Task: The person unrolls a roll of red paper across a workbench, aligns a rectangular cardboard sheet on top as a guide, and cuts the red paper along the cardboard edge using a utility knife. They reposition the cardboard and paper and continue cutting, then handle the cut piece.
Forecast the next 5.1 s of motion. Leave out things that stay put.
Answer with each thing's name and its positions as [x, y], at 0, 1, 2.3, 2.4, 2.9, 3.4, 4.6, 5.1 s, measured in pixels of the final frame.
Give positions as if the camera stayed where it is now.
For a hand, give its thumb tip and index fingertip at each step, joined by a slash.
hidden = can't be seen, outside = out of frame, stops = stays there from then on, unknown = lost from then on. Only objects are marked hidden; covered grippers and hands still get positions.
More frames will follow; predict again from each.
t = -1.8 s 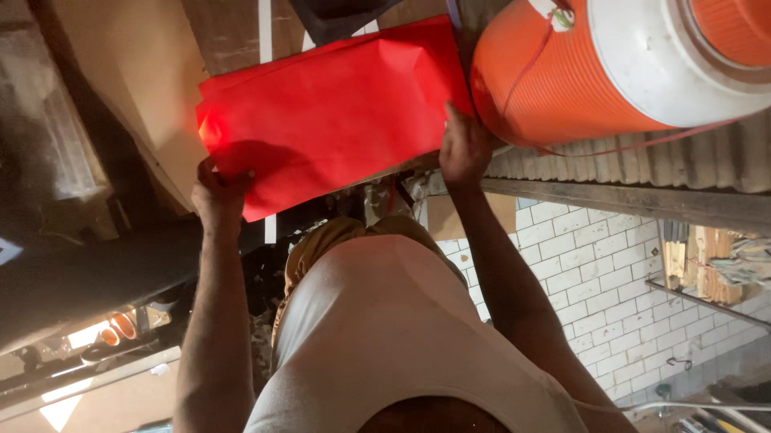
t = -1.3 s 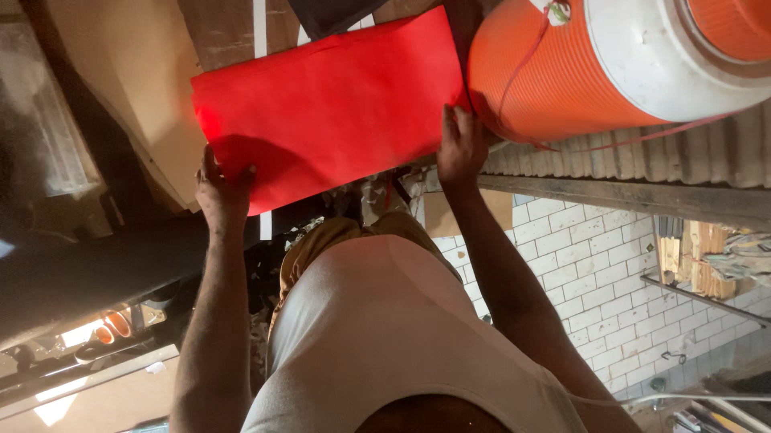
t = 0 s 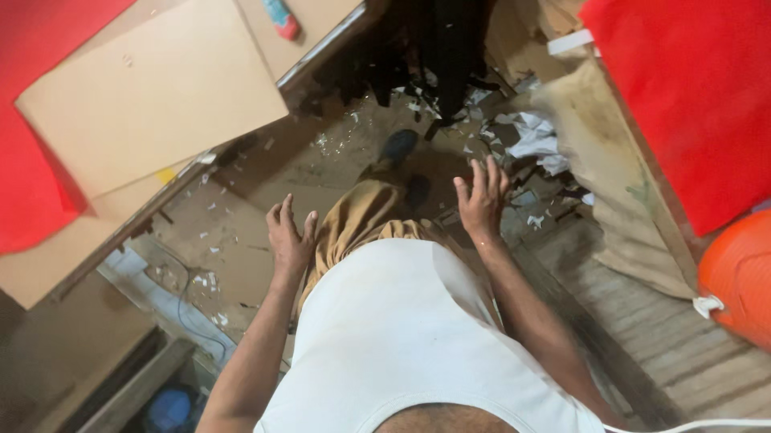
rectangular cardboard template: [154, 94] [126, 52] outside outside outside outside outside outside
roll of red paper: [27, 162] outside outside outside outside outside outside outside
left hand: [313, 212]/[286, 191] [68, 174]/[53, 163] outside outside outside outside outside outside
right hand: [453, 172]/[473, 152] [258, 30]/[270, 19] outside outside outside/[2, 85] outside [32, 169]/[50, 156] outside/[31, 110]

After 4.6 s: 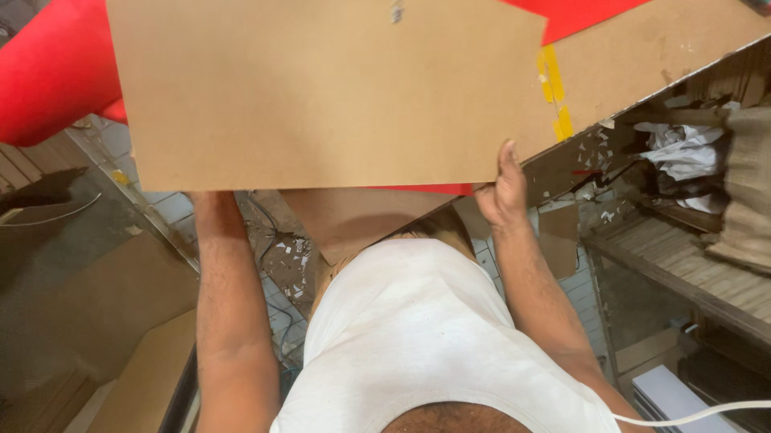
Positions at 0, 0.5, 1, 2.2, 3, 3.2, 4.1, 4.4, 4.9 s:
rectangular cardboard template: [325, 87] [336, 92] [512, 33] stops
roll of red paper: [58, 75] [101, 50] [141, 96] [187, 71] outside [226, 12] [190, 41] [199, 43] [205, 52]
left hand: [156, 110]/[149, 110] [145, 119]/[153, 120] [210, 153]/[200, 173] outside unknown
right hand: [513, 137]/[490, 123] [497, 68]/[522, 75] [583, 26]/[581, 44] [612, 3]/[628, 12] outside outside outside outside outside

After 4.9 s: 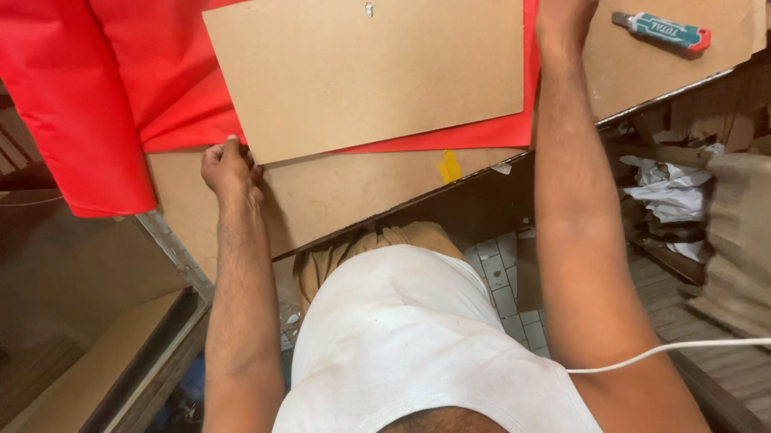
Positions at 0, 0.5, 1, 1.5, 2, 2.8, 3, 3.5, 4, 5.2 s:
rectangular cardboard template: [376, 63] [376, 63] [377, 82] [377, 82] [374, 80] [388, 81] [388, 82] [380, 72] [387, 64] [408, 67]
roll of red paper: [106, 84] [101, 89] [109, 100] [109, 100] [89, 106] [143, 82] stops
left hand: [230, 130]/[231, 139] [241, 155]/[236, 163] [281, 187]/[255, 152] [246, 165]/[211, 148] [207, 148]/[203, 149] [285, 171]/[252, 138] [283, 173]/[250, 139] [284, 171]/[250, 135] [290, 172]/[255, 139] [282, 172]/[255, 159]
right hand: outside [535, 43]/[556, 24] [499, 128]/[519, 100] [499, 145]/[510, 137] [494, 137]/[504, 142] [558, 137]/[566, 122] [542, 121]/[549, 103] unknown

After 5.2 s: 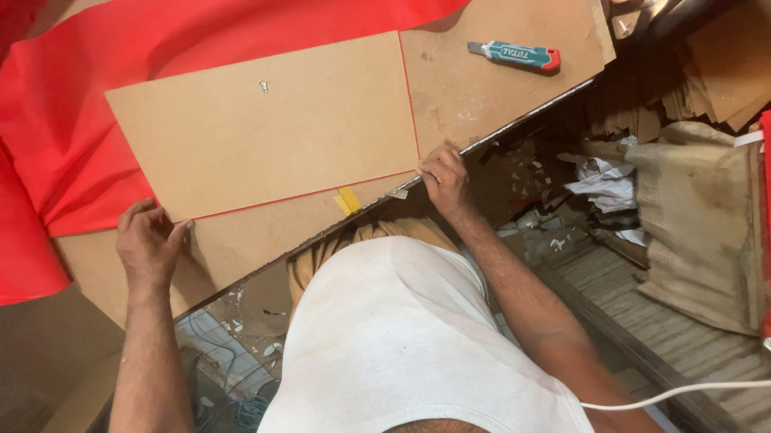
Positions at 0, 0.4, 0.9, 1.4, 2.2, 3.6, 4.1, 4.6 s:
rectangular cardboard template: [272, 125] [275, 125] [283, 123] [282, 122] [283, 118] [254, 120] [230, 116] [239, 120]
roll of red paper: [42, 162] [42, 162] [42, 162] [42, 162] [42, 162] outside outside outside
left hand: [190, 223]/[161, 215] [191, 224]/[161, 214] [189, 224]/[163, 213] [192, 221]/[167, 211] [181, 219]/[159, 207] [180, 203]/[151, 192] [186, 207]/[159, 195] [188, 204]/[160, 193]
right hand: [416, 166]/[420, 164] [418, 170]/[418, 167] [413, 166]/[416, 161] [416, 165]/[419, 158] [410, 163]/[413, 161] [16, 27]/outside unknown

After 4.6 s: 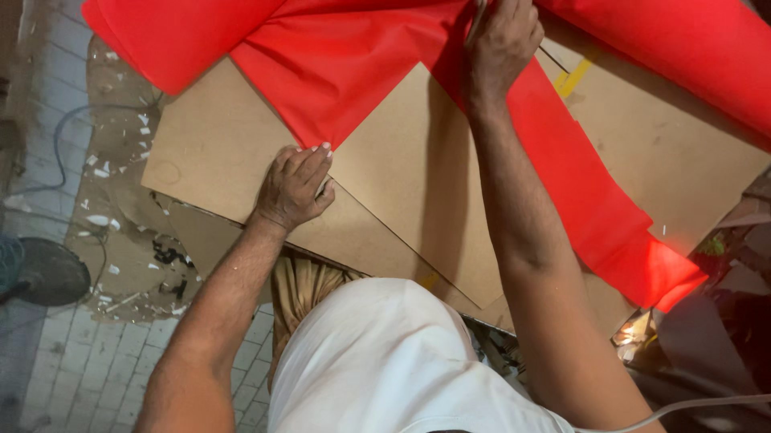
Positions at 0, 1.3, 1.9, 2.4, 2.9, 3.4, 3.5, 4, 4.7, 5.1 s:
rectangular cardboard template: [434, 195] [450, 198] stops
roll of red paper: [235, 30] outside stops
teal and red utility knife: [564, 319] [564, 319] [564, 319] [564, 319] [564, 319] [564, 319] [564, 319] [572, 304] [463, 86] [444, 74]
left hand: [328, 179]/[327, 155] [320, 166]/[328, 154] [321, 164]/[329, 153] [321, 166]/[327, 158] [324, 172]/[323, 163] [386, 170]/[371, 145] [412, 177]/[412, 129] [406, 185]/[410, 105] [405, 164]/[415, 101] [409, 164]/[418, 99]
right hand: [488, 5]/outside [472, 301]/[479, 298] [473, 300]/[477, 300] [474, 300]/[479, 302] [473, 302]/[477, 307] [469, 297]/[476, 305] [469, 298]/[476, 305] [561, 309]/[582, 304] [455, 88]/[456, 52] [440, 72]/[426, 40]

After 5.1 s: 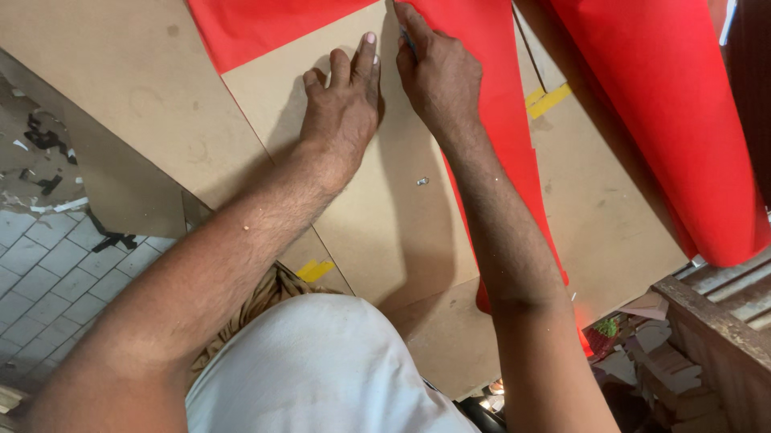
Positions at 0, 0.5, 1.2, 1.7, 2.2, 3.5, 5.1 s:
teal and red utility knife: [405, 36] [412, 57] [474, 278] [485, 304] [472, 309] hidden hidden
left hand: [336, 133]/[370, 59] [328, 132]/[367, 61] [329, 154]/[339, 91] [342, 158]/[365, 66] [336, 158]/[405, 101] [306, 77]/[362, 103] unknown
right hand: [402, 34]/outside [412, 59]/[408, 13] [476, 284]/[479, 258] [485, 310]/[492, 286] [462, 310]/[485, 296] [322, 2]/[368, 1] [131, 86]/[178, 75]

